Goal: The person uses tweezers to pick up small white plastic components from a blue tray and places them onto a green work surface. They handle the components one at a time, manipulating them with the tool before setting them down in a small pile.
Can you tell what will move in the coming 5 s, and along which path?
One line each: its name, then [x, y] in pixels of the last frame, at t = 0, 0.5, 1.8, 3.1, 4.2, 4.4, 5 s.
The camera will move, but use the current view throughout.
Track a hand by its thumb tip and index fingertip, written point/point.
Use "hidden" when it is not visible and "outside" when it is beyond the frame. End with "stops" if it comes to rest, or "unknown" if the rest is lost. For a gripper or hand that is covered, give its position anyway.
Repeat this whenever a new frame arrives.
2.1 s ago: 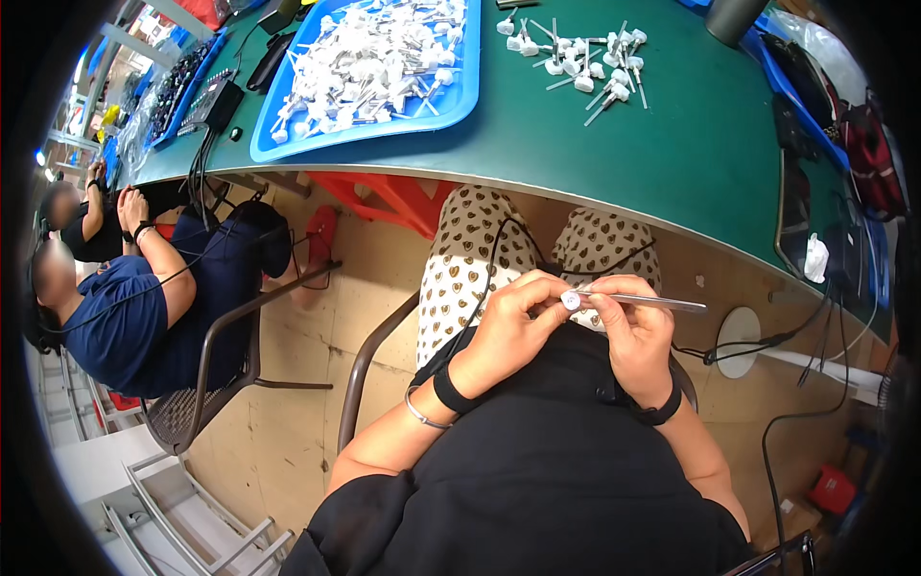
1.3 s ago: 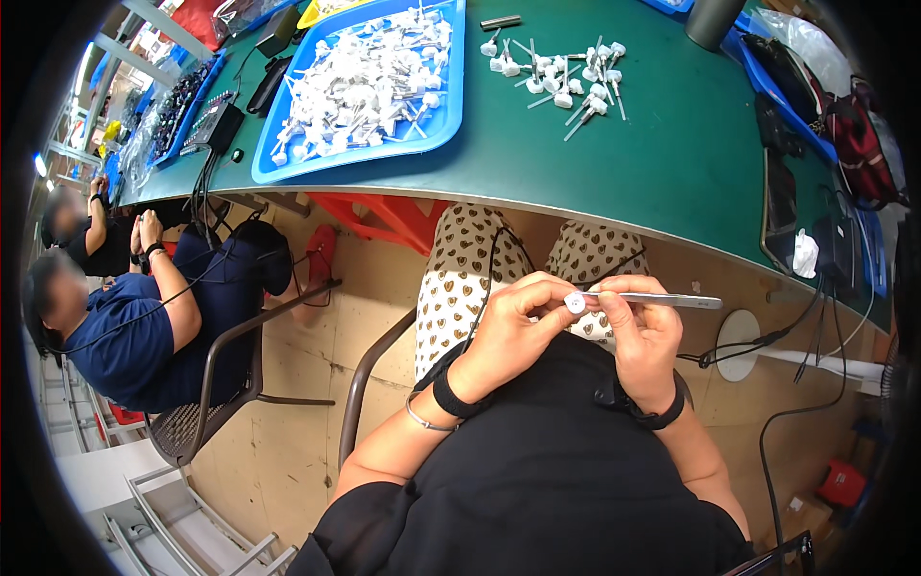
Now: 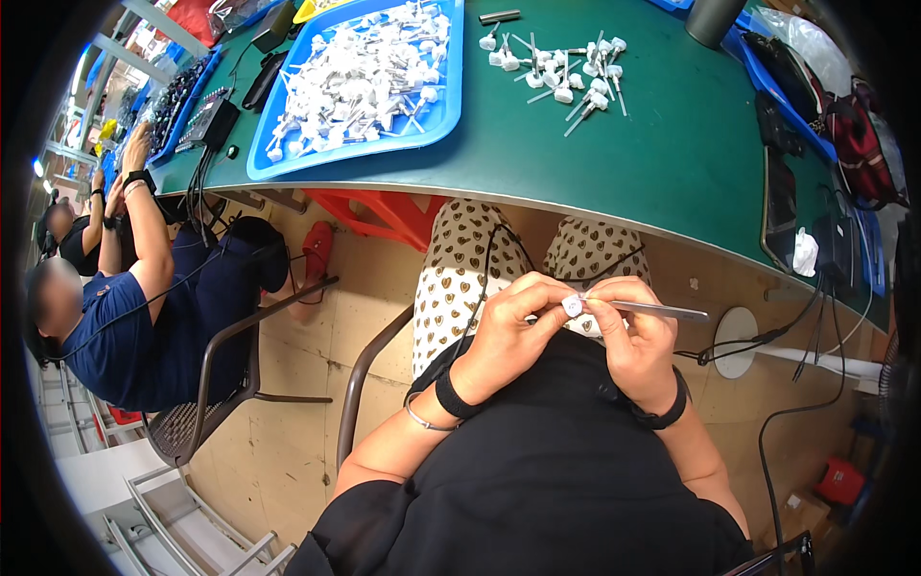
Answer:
metal tweezers: [646, 308] [649, 311] [643, 313] [643, 314] [667, 289] [674, 289] [692, 292]
white plastic component with stem: [571, 305] [573, 305] [572, 309] [573, 306] [571, 301] [555, 263] hidden
white plastic component with stem: [597, 99] [597, 99] [597, 99] [597, 99] [597, 99] [597, 99] [596, 165]
left hand: [575, 305]/[575, 299] [573, 308]/[574, 302] [575, 311]/[573, 305] [571, 310]/[572, 302] [571, 306]/[573, 301] [555, 266]/[558, 262] [591, 121]/[574, 115]
right hand: [590, 301]/[593, 294] [594, 307]/[597, 296] [589, 306]/[592, 300] [589, 309]/[592, 299] [626, 290]/[625, 275] [638, 287]/[634, 274] [653, 291]/[652, 278]

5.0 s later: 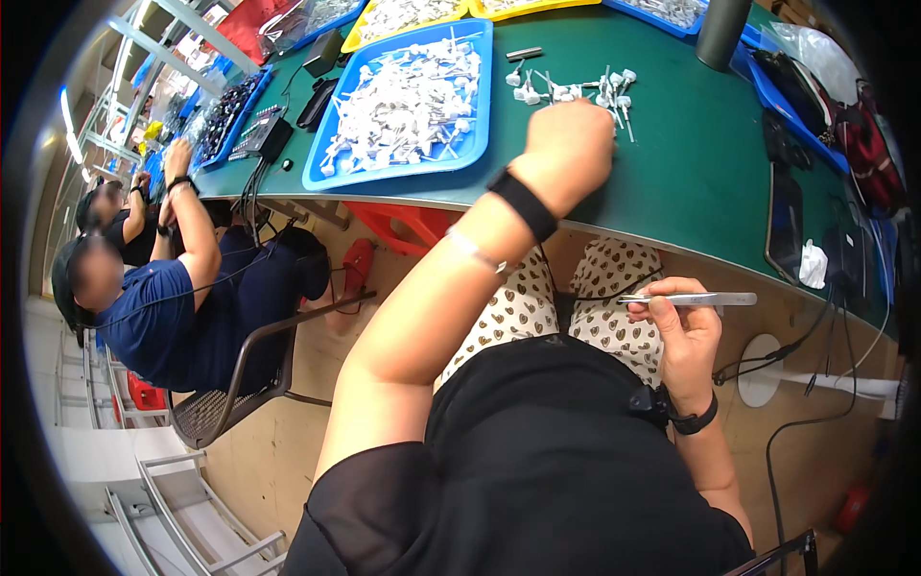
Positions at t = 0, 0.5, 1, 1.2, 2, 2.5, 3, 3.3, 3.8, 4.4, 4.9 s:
metal tweezers: [691, 300] [697, 298] [657, 313] [651, 315] stops
white plastic component with stem: [600, 187] [596, 240] [582, 307] [580, 308] [582, 314] [583, 315] stops
left hand: [602, 148]/[587, 143] [593, 253]/[595, 237] [580, 316]/[579, 308] [580, 315]/[577, 308] [584, 317]/[578, 313] [585, 320]/[579, 315] stops
right hand: [653, 299]/[653, 287] [668, 294]/[660, 275] [614, 313]/[616, 291] [607, 313]/[609, 298] [607, 310]/[607, 300] [608, 310]/[607, 302] [611, 309]/[610, 303] [605, 310]/[606, 307] stops

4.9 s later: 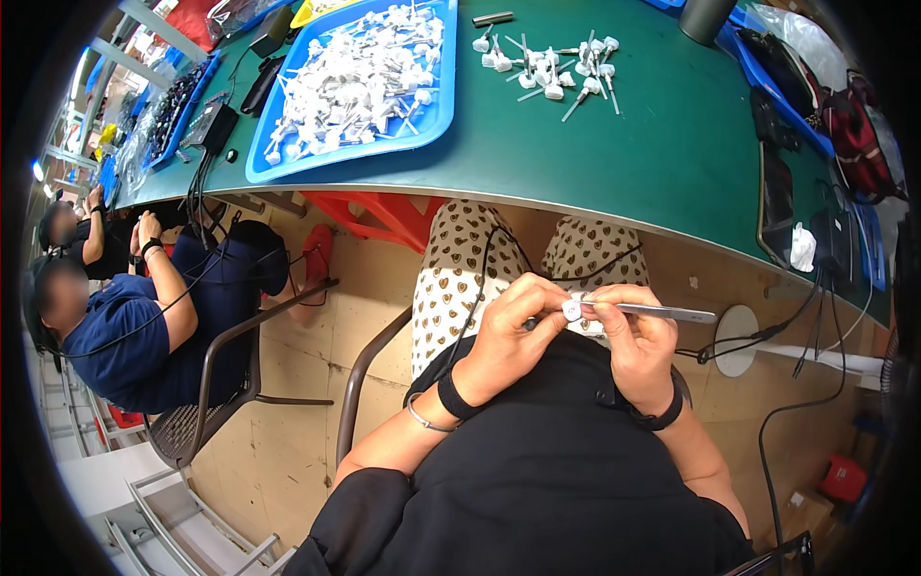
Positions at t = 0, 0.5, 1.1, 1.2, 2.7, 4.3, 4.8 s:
metal tweezers: [649, 310] [642, 324] [640, 320] [640, 320] [639, 315] [641, 310] [626, 322]
right hand: [598, 304]/[598, 299] [590, 314]/[593, 304] [583, 313]/[589, 301] [584, 312]/[588, 301] [584, 310]/[586, 302] [585, 307]/[587, 301] [577, 314]/[580, 306]

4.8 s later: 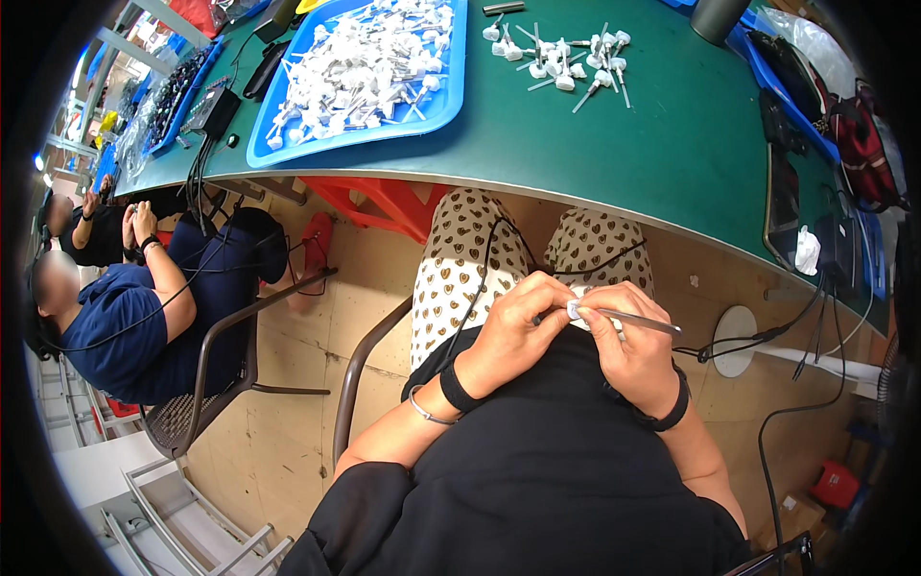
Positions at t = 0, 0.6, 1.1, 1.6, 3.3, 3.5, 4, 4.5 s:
metal tweezers: [632, 318] [646, 310] [645, 303] [647, 289] [647, 291] [647, 289] [679, 292] [697, 283]
white plastic component with stem: [574, 310] [566, 295] [571, 299] [569, 299] [568, 304] [570, 303] [457, 164] hidden
left hand: [573, 311]/[571, 304] [568, 302]/[567, 295] [569, 305]/[571, 296] [570, 305]/[572, 297] [571, 309]/[570, 302] [571, 308]/[570, 302] [459, 171]/[458, 158] [521, 70]/[535, 49]
right hand: [582, 309]/[586, 300] [594, 308]/[598, 290] [595, 306]/[596, 290] [604, 296]/[597, 285] [601, 298]/[596, 286] [602, 295]/[597, 284] [642, 290]/[639, 273] [663, 280]/[659, 264]

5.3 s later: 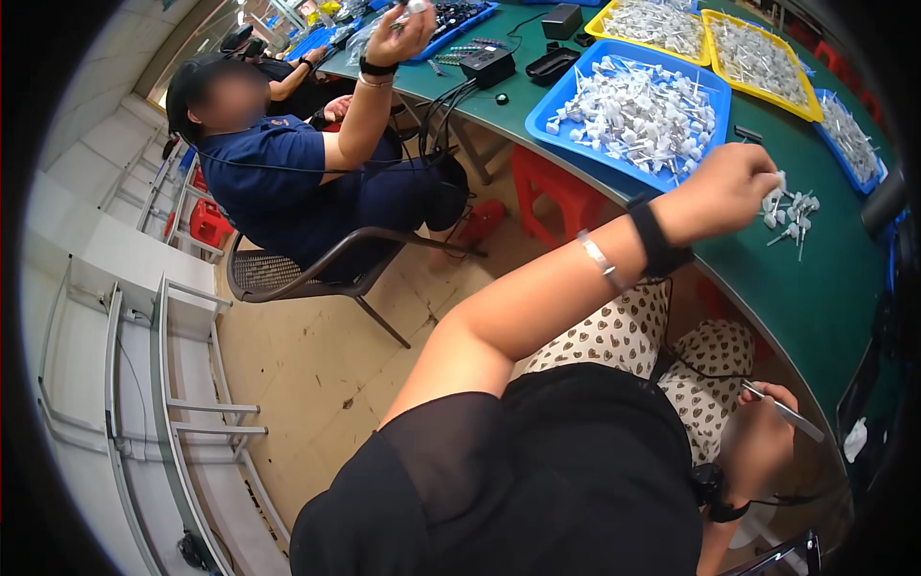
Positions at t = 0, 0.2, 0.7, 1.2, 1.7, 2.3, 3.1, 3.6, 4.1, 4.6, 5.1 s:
metal tweezers: [784, 410] [778, 408] [773, 403] [773, 409] [760, 412] [752, 406] [729, 407] stops
white plastic component with stem: [779, 180] [655, 127] [475, 131] [485, 96] [637, 338] [638, 343] [652, 377] stops
white plastic component with stem: hidden [471, 31] [479, 68] [499, 64] [673, 324] [668, 331] [682, 370] stops
left hand: [769, 178]/[764, 180] [673, 141]/[671, 119] [502, 102]/[479, 82] [509, 63]/[497, 58] [657, 324]/[673, 313] [666, 340]/[674, 330] [674, 382]/[690, 374] [670, 383]/[696, 373] [668, 384]/[693, 375] [659, 384]/[696, 377] [671, 384]/[690, 376]
right hand: [765, 399]/[767, 385] [759, 396]/[760, 386] [753, 393]/[753, 382] [753, 397]/[755, 387] [734, 398]/[738, 388] [725, 397]/[728, 386] [694, 400]/[702, 381] [691, 400]/[699, 381] stops

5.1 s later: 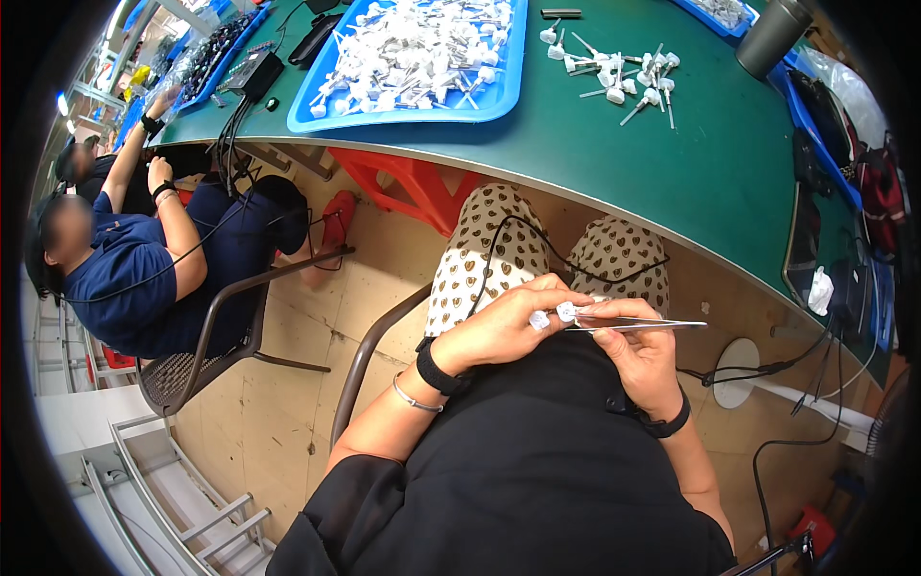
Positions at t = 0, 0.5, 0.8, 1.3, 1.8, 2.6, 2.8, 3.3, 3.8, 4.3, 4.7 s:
metal tweezers: [640, 324] [665, 318] [670, 317] [679, 314] [669, 317] [667, 314] [670, 315] [677, 316] [678, 308] [693, 322] [673, 328]
white plastic component with stem: [538, 320] [513, 287] [360, 14] [529, 225] [572, 296] [584, 301] [583, 291] [604, 228] [600, 226] [598, 277] [598, 305]
white plastic component with stem: [566, 311] [556, 266] outside hidden hidden hidden hidden hidden hidden hidden hidden
left hand: [570, 318]/[590, 299] [555, 282]/[577, 254] [394, 10]/outside [546, 223]/[551, 204] [582, 312]/[591, 298] [582, 314]/[588, 305] [585, 307]/[594, 303] [605, 241]/[619, 253] [598, 231]/[614, 241] [602, 288]/[611, 281] [594, 311]/[605, 299]
right hand: [595, 334]/[593, 311] [619, 321]/[618, 304] [626, 319]/[625, 302] [635, 316]/[635, 300] [626, 317]/[625, 297] [620, 311]/[623, 294] [627, 309]/[631, 293] [632, 308]/[635, 295] [636, 301]/[638, 288] [652, 313]/[657, 293] [626, 316]/[630, 302]

